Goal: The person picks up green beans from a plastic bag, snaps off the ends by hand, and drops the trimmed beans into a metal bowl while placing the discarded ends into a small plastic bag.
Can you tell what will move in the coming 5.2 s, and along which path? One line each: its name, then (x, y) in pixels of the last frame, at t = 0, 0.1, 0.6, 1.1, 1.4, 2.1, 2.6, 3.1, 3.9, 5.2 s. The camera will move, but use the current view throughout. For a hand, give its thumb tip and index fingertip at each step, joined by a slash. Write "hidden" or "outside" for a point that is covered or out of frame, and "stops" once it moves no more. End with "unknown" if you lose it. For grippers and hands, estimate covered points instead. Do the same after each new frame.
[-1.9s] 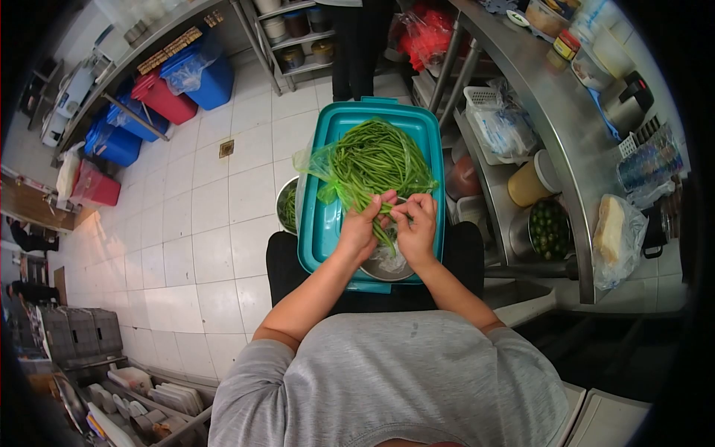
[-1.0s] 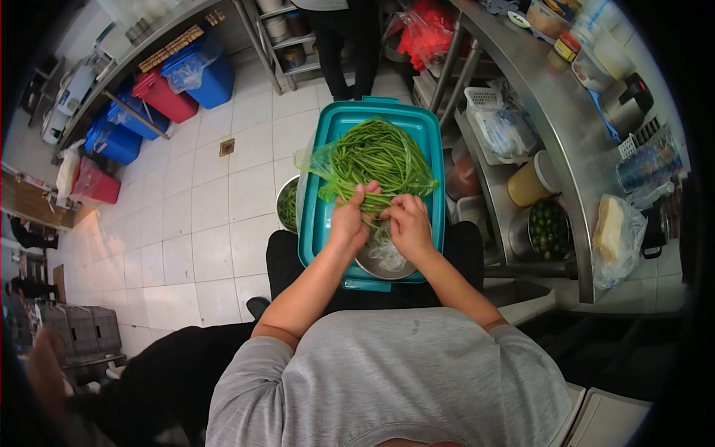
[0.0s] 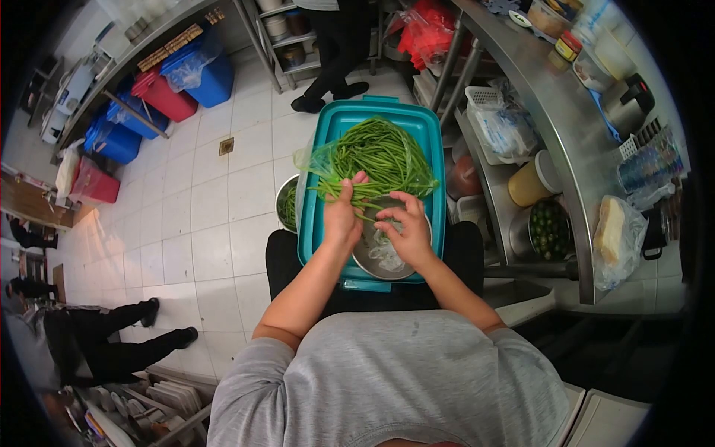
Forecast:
bunch of green beans: (349, 193) (351, 194) (352, 197) (364, 202) (342, 191) (344, 191) (238, 175) hidden hidden hidden
left hand: (346, 180)/(350, 175) (350, 181)/(354, 176) (347, 181)/(354, 176) (358, 182)/(372, 177) (338, 176)/(350, 170) (341, 177)/(351, 176) (238, 162)/(236, 163) (269, 174)/(261, 187) (379, 179)/(382, 158) (364, 181)/(363, 182)
right hand: (380, 224)/(384, 218) (380, 224)/(383, 218) (397, 208)/(399, 202) (387, 217)/(385, 214) (387, 221)/(391, 214) (389, 225)/(390, 220) (407, 219)/(408, 213) (405, 216)/(408, 210) (401, 220)/(403, 216) (370, 238)/(386, 187)

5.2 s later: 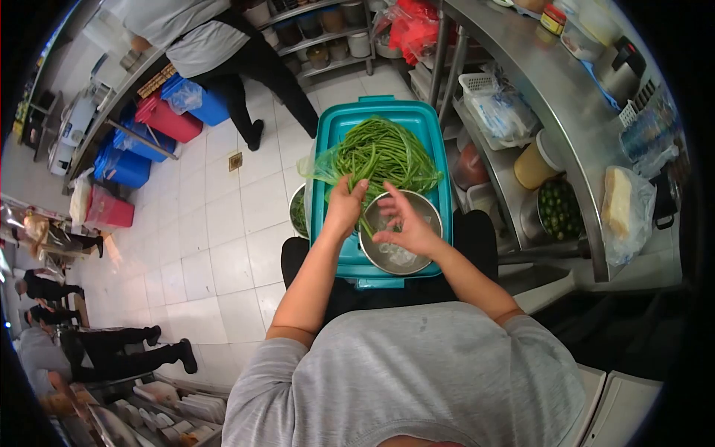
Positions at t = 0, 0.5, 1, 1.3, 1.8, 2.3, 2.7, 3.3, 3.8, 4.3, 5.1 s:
bunch of green beans: (354, 197) (356, 199) (363, 206) (353, 201) (373, 205) (380, 210) (379, 205) (381, 213) (372, 213) (374, 218) (368, 220)
left hand: (366, 181)/(365, 182) (359, 183)/(361, 183) (368, 192)/(371, 193) (360, 191)/(363, 191) (385, 200)/(382, 191) (396, 209)/(392, 200) (398, 213)/(391, 203) (397, 223)/(390, 210) (384, 212)/(385, 203) (382, 219)/(388, 213) (375, 204)/(385, 200)
right hand: (376, 235)/(387, 184) (379, 232)/(375, 217) (396, 205)/(393, 198) (412, 190)/(409, 188) (389, 214)/(386, 194) (403, 196)/(402, 187) (415, 199)/(412, 196) (411, 205)/(412, 202) (414, 206)/(415, 209) (408, 208)/(406, 209) (409, 199)/(410, 199)

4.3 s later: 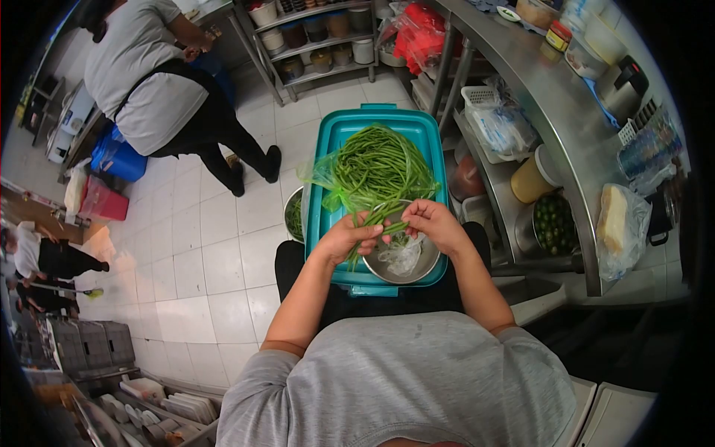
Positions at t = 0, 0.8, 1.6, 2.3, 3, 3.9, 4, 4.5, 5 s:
left hand: (380, 227)/(386, 222) (373, 212)/(384, 209) (372, 210)/(375, 201) (390, 223)/(391, 209) (386, 228)/(386, 202) (387, 222)/(384, 202) (389, 224)/(387, 203) (390, 224)/(392, 207) (385, 228)/(387, 220)
right hand: (406, 218)/(404, 219) (407, 209)/(408, 208) (407, 226)/(407, 223) (394, 222)/(395, 210) (390, 230)/(390, 228) (408, 215)/(410, 210) (410, 211)/(412, 207) (415, 205)/(413, 207) (409, 212)/(409, 209)

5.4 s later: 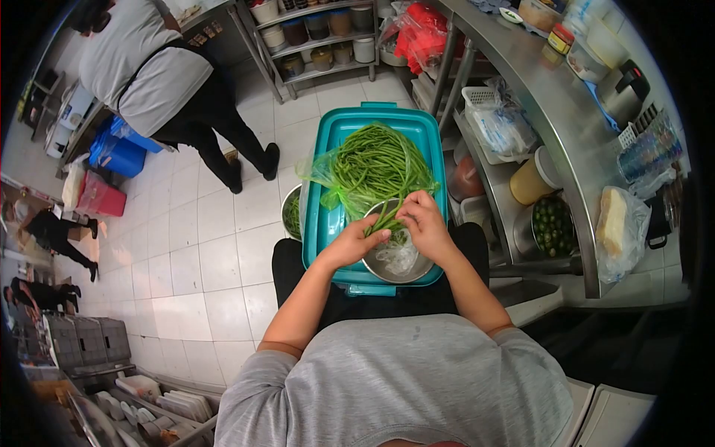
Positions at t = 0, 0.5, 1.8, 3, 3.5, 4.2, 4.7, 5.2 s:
bunch of green beans: (377, 225) (371, 223) (371, 228) (365, 219) (369, 218) (369, 216) (351, 203) (355, 206)
left hand: (390, 232)/(391, 230) (376, 229)/(378, 228) (377, 218)/(385, 222) (362, 196)/(367, 199) (366, 195)/(366, 195) (379, 198)/(375, 194) (351, 185)/(353, 190) (349, 183)/(356, 193)
right hand: (403, 219)/(402, 215) (407, 216)/(408, 208) (402, 214)/(402, 187) (379, 235)/(382, 221) (389, 217)/(390, 212) (396, 213)/(393, 211) (399, 215)/(402, 208) (388, 227)/(393, 216)

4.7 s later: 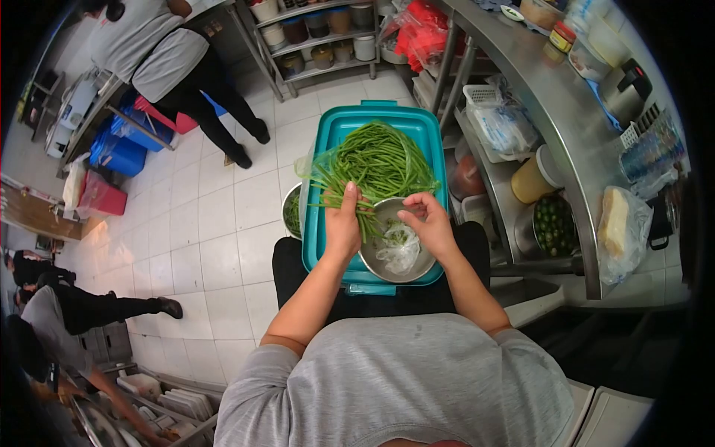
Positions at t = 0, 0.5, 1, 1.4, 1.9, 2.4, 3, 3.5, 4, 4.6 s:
bunch of green beans: (351, 202) (355, 205) (367, 211) (365, 209) (369, 210) (373, 209) (358, 207) (365, 210) (370, 213) (374, 218)
left hand: (350, 184)/(353, 189) (348, 182)/(356, 192) (370, 190)/(376, 196) (353, 189)/(361, 190) (356, 191)/(365, 193) (363, 188)/(368, 191) (354, 186)/(353, 191) (366, 190)/(363, 192) (370, 187)/(367, 192) (378, 192)/(375, 201)
right hand: (399, 215)/(402, 207) (388, 226)/(393, 215) (397, 215)/(398, 217) (384, 225)/(387, 216) (389, 217)/(393, 214) (395, 211)/(396, 212) (393, 220)/(398, 212) (389, 220)/(391, 215) (393, 219)/(393, 216) (397, 226)/(398, 226)

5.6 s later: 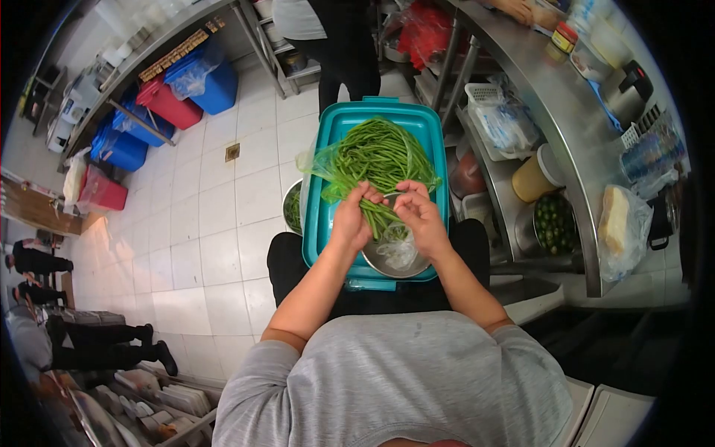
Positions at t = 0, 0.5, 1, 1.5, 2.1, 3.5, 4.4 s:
bunch of green beans: (368, 206) (355, 199) (358, 197) (367, 197) (348, 190) (352, 194) (355, 194)
left hand: (362, 182)/(363, 188) (346, 178)/(352, 187) (349, 178)/(356, 185) (360, 179)/(370, 189) (337, 172)/(347, 178) (344, 170)/(347, 180) (364, 178)/(365, 168)
right hand: (395, 210)/(395, 209) (384, 222)/(387, 215) (385, 221)/(384, 216) (396, 210)/(395, 206) (388, 221)/(394, 214) (423, 194)/(420, 193) (401, 217)/(403, 212)

